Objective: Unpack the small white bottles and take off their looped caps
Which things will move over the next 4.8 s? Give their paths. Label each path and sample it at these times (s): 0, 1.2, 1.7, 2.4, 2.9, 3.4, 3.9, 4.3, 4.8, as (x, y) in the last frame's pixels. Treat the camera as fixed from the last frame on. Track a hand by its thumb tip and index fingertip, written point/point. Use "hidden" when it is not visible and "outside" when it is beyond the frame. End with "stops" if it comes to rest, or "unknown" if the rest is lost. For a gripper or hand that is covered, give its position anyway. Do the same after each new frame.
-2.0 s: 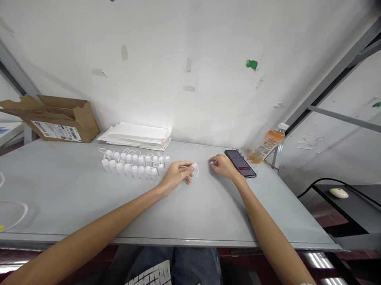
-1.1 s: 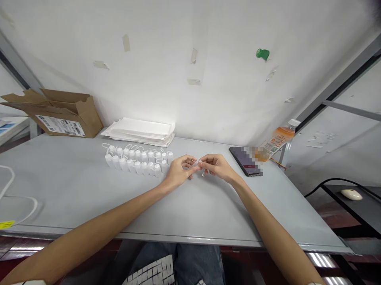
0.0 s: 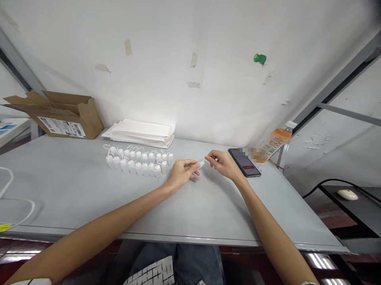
small white plastic bottle: (199, 165) (195, 167) (197, 163) (199, 166) (199, 166) (198, 165) (204, 155) (186, 157) (177, 150)
white looped cap: (204, 162) (200, 163) (215, 161) stops
left hand: (203, 163)/(202, 166) (202, 163)/(200, 164) (201, 162)/(199, 163) (202, 165)/(200, 166) (202, 166)/(200, 167) (200, 163)/(200, 165) (200, 164)/(203, 156) (151, 124)/(156, 127) (146, 124)/(150, 126)
right hand: (205, 156)/(208, 163) (201, 162)/(196, 165) (215, 152)/(213, 150) (220, 163)/(221, 163) (222, 162)/(221, 162) (214, 153)/(214, 158) (209, 151)/(208, 154) (189, 152)/(188, 152) (179, 150)/(177, 146)

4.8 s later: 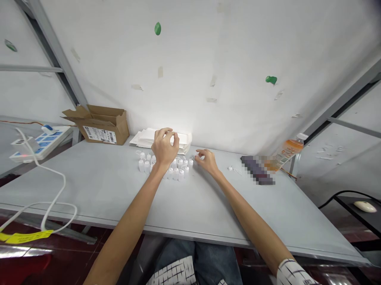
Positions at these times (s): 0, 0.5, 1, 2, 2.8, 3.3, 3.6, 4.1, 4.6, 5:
small white plastic bottle: (191, 164) (191, 164) (191, 164) (192, 163) (211, 167) (207, 168) (203, 172) stops
white looped cap: (191, 162) (191, 162) (191, 162) (192, 159) (213, 163) (209, 165) (206, 169) stops
left hand: (175, 134)/(177, 136) (175, 134)/(177, 136) (176, 135)/(178, 136) (180, 135)/(182, 137) (211, 172)/(214, 163) (208, 168)/(211, 169) (207, 169)/(210, 173) (207, 169)/(209, 176) stops
right hand: (196, 157)/(194, 153) (191, 153)/(189, 153) (190, 154)/(189, 151) (194, 161)/(190, 160) (215, 162)/(213, 163) (211, 162)/(211, 165) (209, 167)/(207, 169) (211, 169)/(206, 170) (209, 169)/(205, 170) (212, 165)/(208, 166)

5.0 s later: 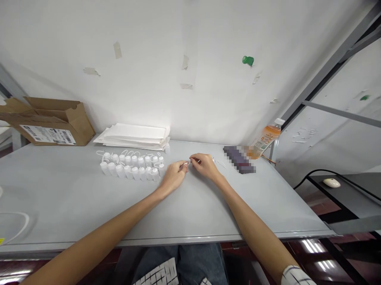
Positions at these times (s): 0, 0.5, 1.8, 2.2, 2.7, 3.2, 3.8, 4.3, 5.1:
small white plastic bottle: (183, 166) (187, 163) (186, 168) (188, 167) (190, 167) (190, 166) (190, 164) (192, 165) (194, 165)
white looped cap: (186, 164) (190, 162) (191, 166) (193, 164) (195, 164) (195, 164) (195, 160) (196, 163) (199, 161)
left hand: (187, 164)/(188, 172) (191, 166)/(188, 155) (190, 169)/(191, 167) (192, 166)/(193, 167) (192, 160)/(192, 166) (189, 160)/(192, 163) (191, 158)/(192, 166) (194, 162)/(192, 160) (194, 161)/(191, 165)
right hand: (192, 159)/(188, 161) (194, 159)/(191, 161) (190, 163)/(202, 170) (192, 164)/(195, 169) (195, 167)/(192, 169) (196, 167)/(191, 164) (198, 163)/(195, 159) (195, 159)/(196, 163) (201, 161)/(200, 158)

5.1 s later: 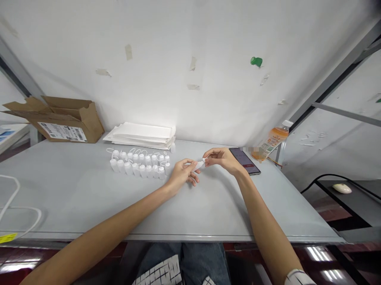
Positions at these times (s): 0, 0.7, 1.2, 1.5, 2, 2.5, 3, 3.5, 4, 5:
white looped cap: (204, 161) (223, 162) (218, 165) (218, 164) (217, 163) (203, 162) (202, 162) (201, 157) (202, 160) (218, 164)
left hand: (199, 161)/(196, 165) (202, 163)/(199, 167) (202, 162)/(198, 165) (202, 163)/(198, 165) (202, 162)/(198, 165) (201, 163)/(194, 161) (203, 164)/(196, 164) (201, 160)/(200, 166) (203, 161)/(201, 172) (206, 168)/(202, 172)
right hand: (207, 161)/(205, 158) (222, 160)/(223, 160) (219, 167)/(220, 165) (221, 167)/(221, 164) (218, 163)/(221, 163) (202, 157)/(203, 163) (199, 156)/(201, 163) (200, 149)/(202, 158) (212, 141)/(212, 150) (226, 160)/(226, 161)

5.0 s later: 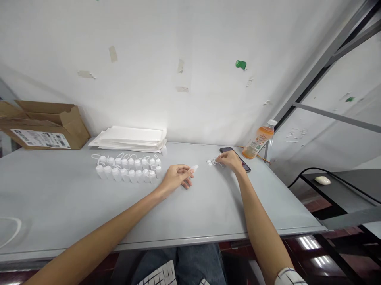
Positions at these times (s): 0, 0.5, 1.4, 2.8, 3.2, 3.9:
small white plastic bottle: (194, 169) (194, 169) (194, 168) (181, 155) (171, 151) (169, 150)
left hand: (197, 169)/(194, 174) (197, 170)/(194, 174) (195, 167)/(194, 173) (137, 131)/(143, 132) (132, 132)/(139, 134) (135, 133)/(141, 135)
right hand: (218, 159)/(218, 161) (218, 157)/(218, 159) (223, 148)/(223, 155) (181, 155)/(180, 153) (172, 155)/(170, 149) (170, 156)/(169, 143)

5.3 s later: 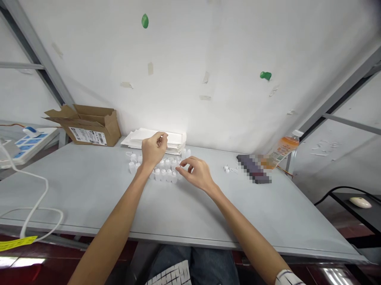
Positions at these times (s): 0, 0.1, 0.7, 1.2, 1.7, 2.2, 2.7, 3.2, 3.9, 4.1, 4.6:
small white bottle with looped cap: (179, 173) (179, 173) (205, 168) (208, 174) (205, 172) (199, 172) (199, 170) (199, 172) (198, 167) (200, 168) (202, 169)
left hand: (166, 137)/(169, 139) (166, 137)/(169, 139) (184, 146)/(186, 149) (205, 170)/(203, 175) (209, 175)/(205, 170) (202, 171)/(202, 172) (203, 171)/(204, 162) (204, 171)/(206, 169) (204, 167)/(204, 167) (206, 170)/(205, 166) (207, 170)/(202, 167)
right hand: (177, 167)/(181, 169) (178, 168)/(180, 171) (209, 156)/(209, 160) (210, 164)/(209, 164) (211, 162)/(212, 164) (207, 165)/(205, 168) (208, 167)/(203, 166) (208, 168)/(204, 167) (211, 163)/(207, 163) (209, 165)/(206, 169) (209, 162)/(208, 167)

